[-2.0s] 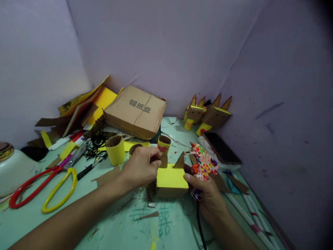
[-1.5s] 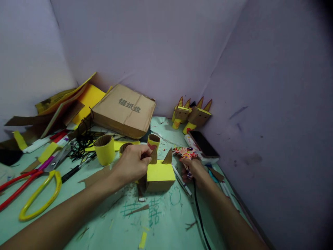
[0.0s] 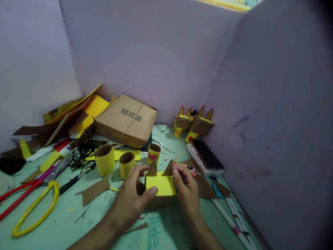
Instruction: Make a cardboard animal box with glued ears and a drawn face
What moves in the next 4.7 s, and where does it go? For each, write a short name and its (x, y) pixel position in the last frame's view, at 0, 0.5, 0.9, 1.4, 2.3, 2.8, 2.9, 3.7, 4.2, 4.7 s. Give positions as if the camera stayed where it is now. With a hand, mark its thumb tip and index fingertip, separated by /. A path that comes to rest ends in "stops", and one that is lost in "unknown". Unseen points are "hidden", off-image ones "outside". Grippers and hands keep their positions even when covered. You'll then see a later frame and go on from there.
left hand: (156, 186)/(149, 168) (159, 191)/(150, 165) (151, 169)/(151, 166) (151, 171)/(150, 173) (159, 193)/(150, 162) (160, 203)/(156, 173) (160, 202)/(155, 173) (165, 202)/(156, 172) (162, 203)/(154, 177) (161, 203)/(154, 177)
right hand: (174, 170)/(171, 170) (175, 170)/(172, 171) (173, 169)/(171, 167) (172, 169)/(170, 171) (172, 170)/(169, 167) (171, 170)/(169, 171) (170, 170)/(170, 171) (164, 168)/(167, 151) (150, 173)/(149, 172) (148, 171)/(145, 170)

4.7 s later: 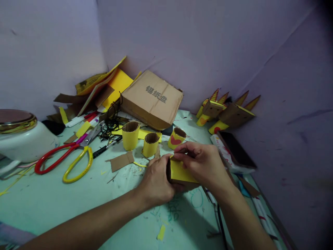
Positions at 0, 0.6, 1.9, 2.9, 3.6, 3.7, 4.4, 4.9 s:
yellow-topped cardboard box with ears: (181, 174) (189, 173) (186, 176) (184, 178) (189, 175) (187, 176) (180, 180) (177, 178)
brown triangular cardboard ear: hidden (177, 153) (174, 154) (171, 154) (176, 150) (173, 151) (168, 151) (165, 151)
left hand: (185, 186)/(179, 160) (185, 187)/(178, 157) (173, 157)/(169, 155) (171, 158)/(170, 159) (177, 159)/(173, 154) (176, 159)/(173, 153) (173, 156)/(173, 156) (168, 152)/(169, 154)
right hand: (176, 154)/(172, 152) (188, 189)/(192, 149) (183, 189)/(189, 152) (180, 190)/(188, 153) (184, 185)/(194, 151) (183, 187)/(192, 151) (175, 192)/(187, 155) (175, 191)/(186, 155)

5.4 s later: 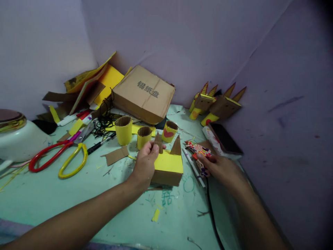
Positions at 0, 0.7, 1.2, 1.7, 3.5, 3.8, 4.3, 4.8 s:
floral hot glue gun: (199, 153) (222, 162) (196, 161) (186, 156) (199, 149) stops
brown triangular cardboard ear: (159, 143) (160, 144) (161, 144) (161, 144) (164, 145) (166, 146) (165, 148) (166, 149)
left hand: (160, 144)/(163, 145) (160, 145)/(165, 147) (160, 145)/(165, 148) (160, 146)/(164, 149) (165, 146)/(165, 148) (161, 142)/(161, 142) (162, 149)/(164, 151) (163, 149)/(165, 154)
right hand: (199, 154)/(206, 167) (211, 179)/(214, 186) (192, 176)/(193, 181) (184, 172)/(195, 181) unknown

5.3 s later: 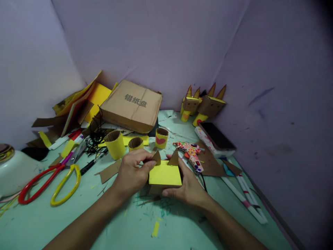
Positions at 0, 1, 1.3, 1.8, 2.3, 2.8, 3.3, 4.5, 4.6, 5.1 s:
left hand: (154, 160)/(155, 165) (155, 159)/(154, 164) (156, 165)/(152, 149) (163, 185)/(161, 152) (162, 183)/(160, 156) (163, 184)/(161, 157) (165, 177)/(161, 153) (158, 157)/(156, 161) stops
right hand: (160, 193)/(166, 157) (160, 193)/(165, 157) (161, 191)/(168, 154) (190, 159)/(185, 148) (181, 158)/(180, 163) (180, 158)/(180, 164) (171, 183)/(173, 155) (178, 156)/(177, 161) stops

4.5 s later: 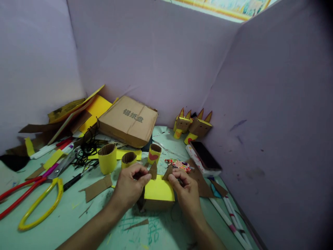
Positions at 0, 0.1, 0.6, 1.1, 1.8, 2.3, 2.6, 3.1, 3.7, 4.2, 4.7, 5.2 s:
left hand: (151, 174)/(148, 178) (151, 174)/(149, 178) (150, 173)/(149, 177) (152, 173)/(150, 175) (151, 190)/(148, 165) (158, 205)/(156, 174) (158, 203)/(156, 175) (156, 203)/(158, 173) (158, 204)/(156, 172) (156, 203)/(158, 175) (159, 203)/(157, 171) (157, 203)/(156, 172)
right hand: (170, 175)/(168, 180) (170, 175)/(168, 180) (170, 175)/(169, 180) (170, 175)/(169, 178) (178, 194)/(173, 168) (161, 210)/(168, 176) (162, 208)/(169, 177) (166, 207)/(166, 174) (196, 168)/(194, 168) (208, 165)/(207, 166) (205, 164)/(207, 168) (200, 165)/(201, 168)

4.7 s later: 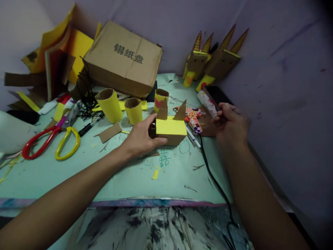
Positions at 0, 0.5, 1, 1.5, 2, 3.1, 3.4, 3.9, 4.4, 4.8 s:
brown triangular cardboard ear: (162, 111) (162, 112) (161, 111) (160, 111) (161, 115) (160, 118) (162, 110) stops
left hand: (168, 139)/(164, 114) (166, 139)/(163, 114) (165, 139)/(163, 115) (165, 136)/(164, 114) (164, 138)/(156, 116) (162, 142)/(156, 118) (165, 141)/(160, 113) (160, 140)/(162, 118) (162, 140)/(164, 119) (159, 141)/(163, 120)
right hand: (222, 100)/(224, 104) (216, 101)/(215, 105) (208, 103)/(206, 108) (207, 103)/(201, 107) (204, 105)/(199, 106) (204, 113)/(208, 115) (182, 134)/(184, 106) (169, 141)/(172, 114) (173, 147)/(170, 114) (176, 152)/(170, 113)

